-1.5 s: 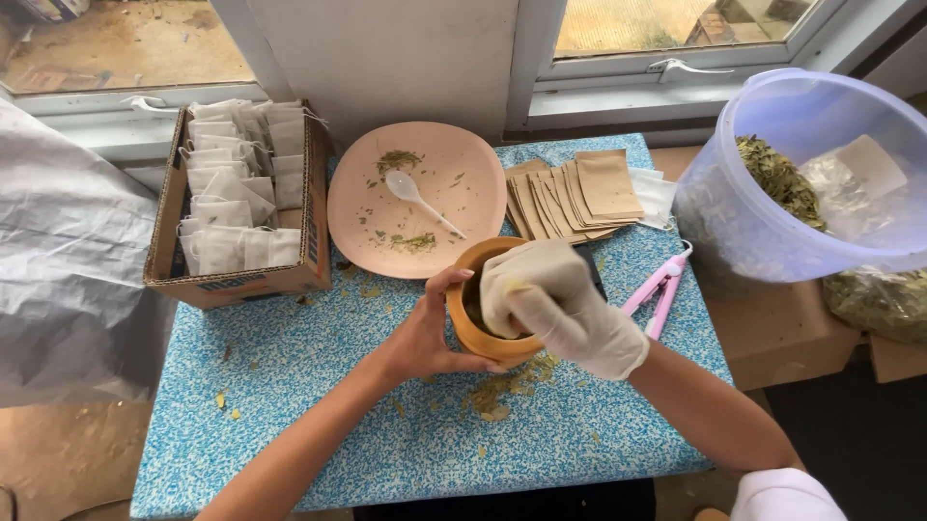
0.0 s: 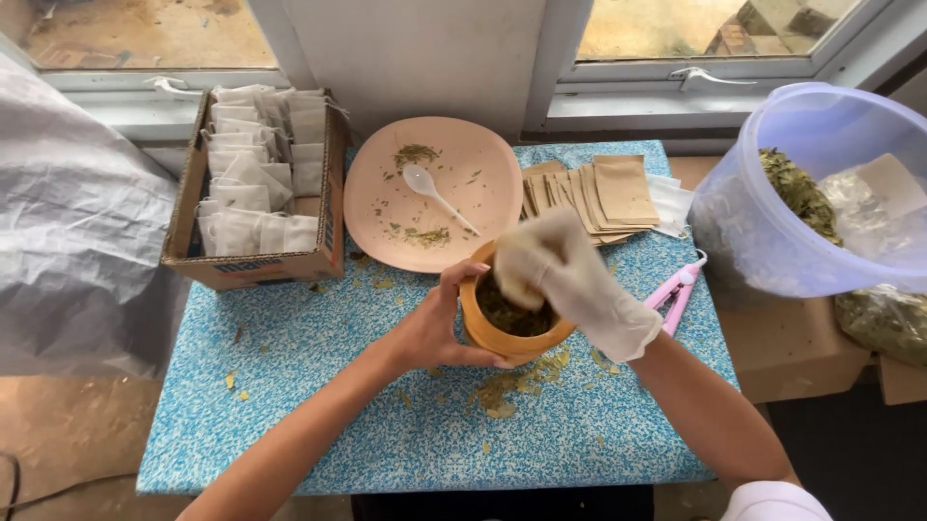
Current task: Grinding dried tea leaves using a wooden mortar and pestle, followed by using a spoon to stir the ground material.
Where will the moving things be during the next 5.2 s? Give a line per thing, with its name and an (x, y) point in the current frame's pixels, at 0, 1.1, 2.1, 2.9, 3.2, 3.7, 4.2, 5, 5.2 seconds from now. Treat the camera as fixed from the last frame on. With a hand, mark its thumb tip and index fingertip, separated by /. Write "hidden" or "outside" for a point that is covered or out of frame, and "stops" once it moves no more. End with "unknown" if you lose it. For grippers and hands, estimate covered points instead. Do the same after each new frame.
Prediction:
wooden pestle: (527, 284) (529, 284) (554, 286) (540, 283) (539, 287) (534, 284) (543, 287) (522, 300) (537, 303)
right hand: (498, 241)/(526, 301) (547, 210)/(530, 286) (567, 264)/(548, 314) (586, 259)/(550, 313) (575, 269)/(549, 322) (564, 242)/(544, 303) (608, 262)/(557, 314) (549, 242)/(531, 315) (509, 249)/(551, 307)

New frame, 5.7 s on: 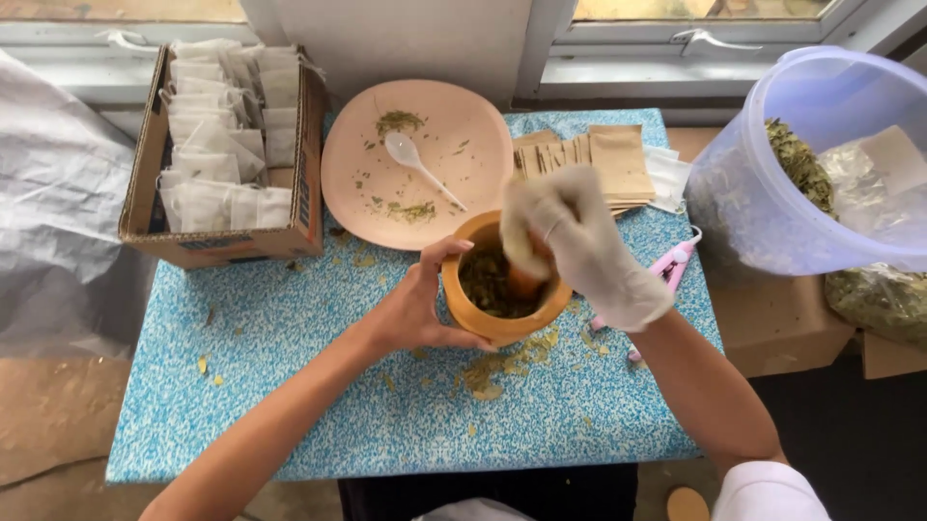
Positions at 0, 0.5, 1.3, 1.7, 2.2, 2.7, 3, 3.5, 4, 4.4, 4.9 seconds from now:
wooden pestle: (532, 263) (531, 246) (542, 291) (541, 277) (525, 277) (516, 273) (518, 274) (527, 260) (505, 268) (518, 251) (504, 267)
right hand: (506, 190)/(544, 277) (592, 165)/(538, 248) (497, 306)/(516, 329) (526, 271)/(521, 317) (563, 245)/(522, 310) (535, 231)/(505, 301) (504, 218)/(511, 306) (497, 174)/(532, 277) (526, 179)/(506, 276) (576, 179)/(524, 257) (550, 180)/(499, 267)

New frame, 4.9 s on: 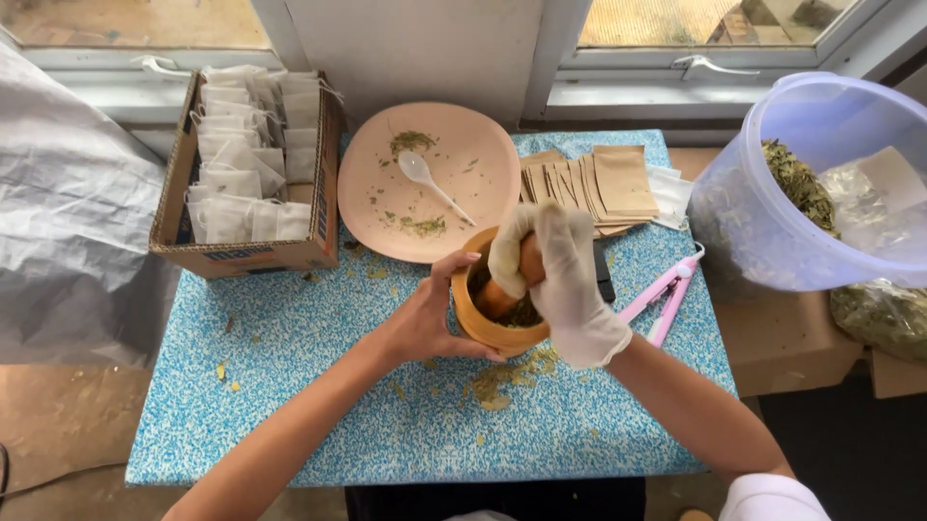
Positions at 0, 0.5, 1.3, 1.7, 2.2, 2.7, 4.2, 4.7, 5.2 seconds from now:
wooden pestle: (516, 278) (543, 259) (529, 270) (516, 277) (545, 254) (528, 263) (536, 283) (527, 281) (525, 265)
right hand: (559, 198)/(511, 279) (660, 197)/(560, 264) (535, 186)/(519, 279) (552, 194)/(506, 278) (650, 183)/(553, 245) (487, 230)/(515, 298) (501, 258)/(552, 311) (489, 225)/(542, 296) (518, 201)/(522, 278)

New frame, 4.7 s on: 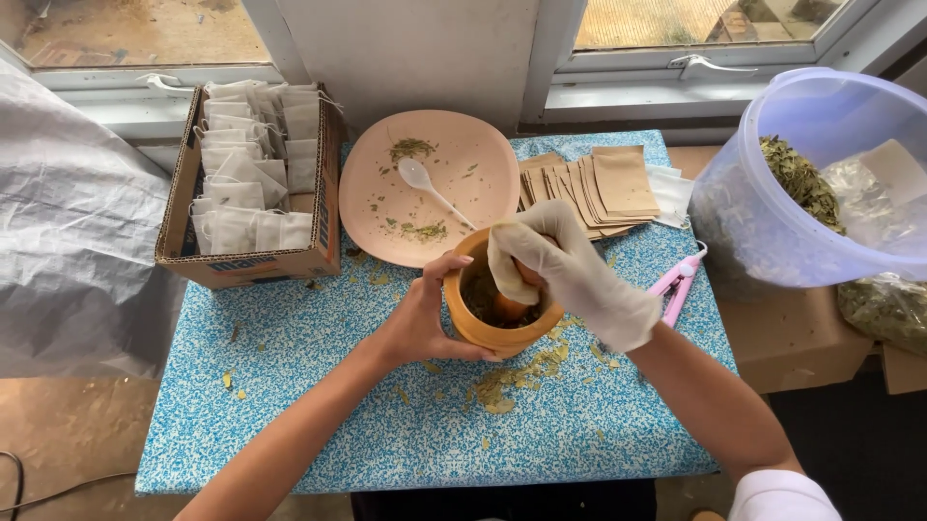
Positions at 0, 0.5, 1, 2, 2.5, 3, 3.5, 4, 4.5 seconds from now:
wooden pestle: (521, 282) (519, 267) (517, 262) (524, 281) (527, 277) (567, 268) (603, 258) (627, 255) (673, 298)
right hand: (482, 228)/(537, 297) (509, 203)/(517, 280) (536, 188)/(523, 258) (516, 200)/(544, 273) (490, 240)/(525, 314) (649, 169)/(596, 252) (751, 177)/(672, 246) (805, 181)/(709, 241) (745, 316)/(772, 306)

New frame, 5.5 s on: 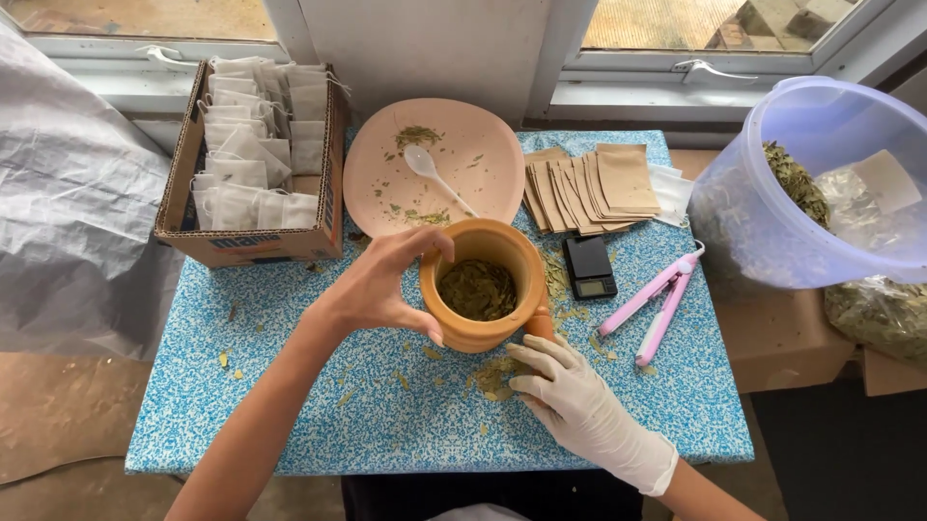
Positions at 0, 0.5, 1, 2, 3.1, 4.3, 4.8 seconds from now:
white plastic spoon: (437, 178) (437, 178) (429, 178) hidden (472, 274) (490, 294) (487, 273)
left hand: (439, 343)/(446, 267) (416, 341)/(455, 233) (456, 350)/(438, 216) (457, 356)/(443, 222) (468, 361)/(448, 216) (471, 352)/(451, 216) (470, 350)/(450, 217)
right hand: (523, 391)/(515, 388) (548, 309)/(540, 276) (443, 198)/(452, 189) (519, 271)/(508, 281) (497, 259)/(489, 271) (503, 291)/(519, 310) (509, 252)/(500, 273)

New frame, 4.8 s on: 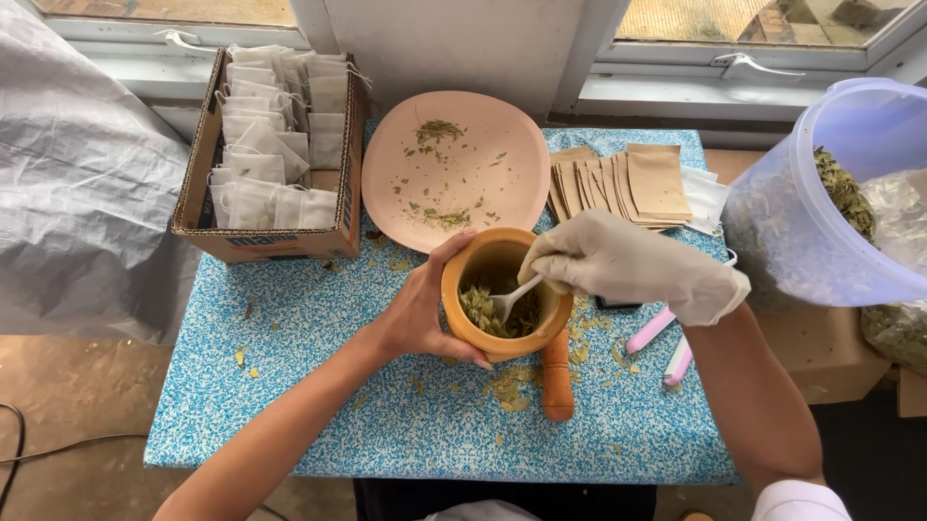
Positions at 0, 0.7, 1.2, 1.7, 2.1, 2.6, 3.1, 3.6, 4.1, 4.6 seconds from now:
white plastic spoon: (517, 294) (539, 263) (559, 208) (512, 174) (519, 264) (509, 278) (513, 309) (523, 284) (541, 252) (516, 174)
left hand: (492, 366)/(476, 226) (484, 370)/(472, 226) (481, 364)/(487, 238) (481, 366)/(489, 241) (483, 365)/(494, 244) (487, 367)/(491, 233) stops
right hand: (538, 268)/(527, 289) (560, 234)/(550, 250) (596, 184)/(572, 199) (550, 180)/(529, 176) (551, 274)/(541, 269) (525, 283)/(552, 285) (520, 287)/(526, 309) (539, 248)/(529, 264) (565, 216)/(561, 244) (556, 172)/(543, 171)

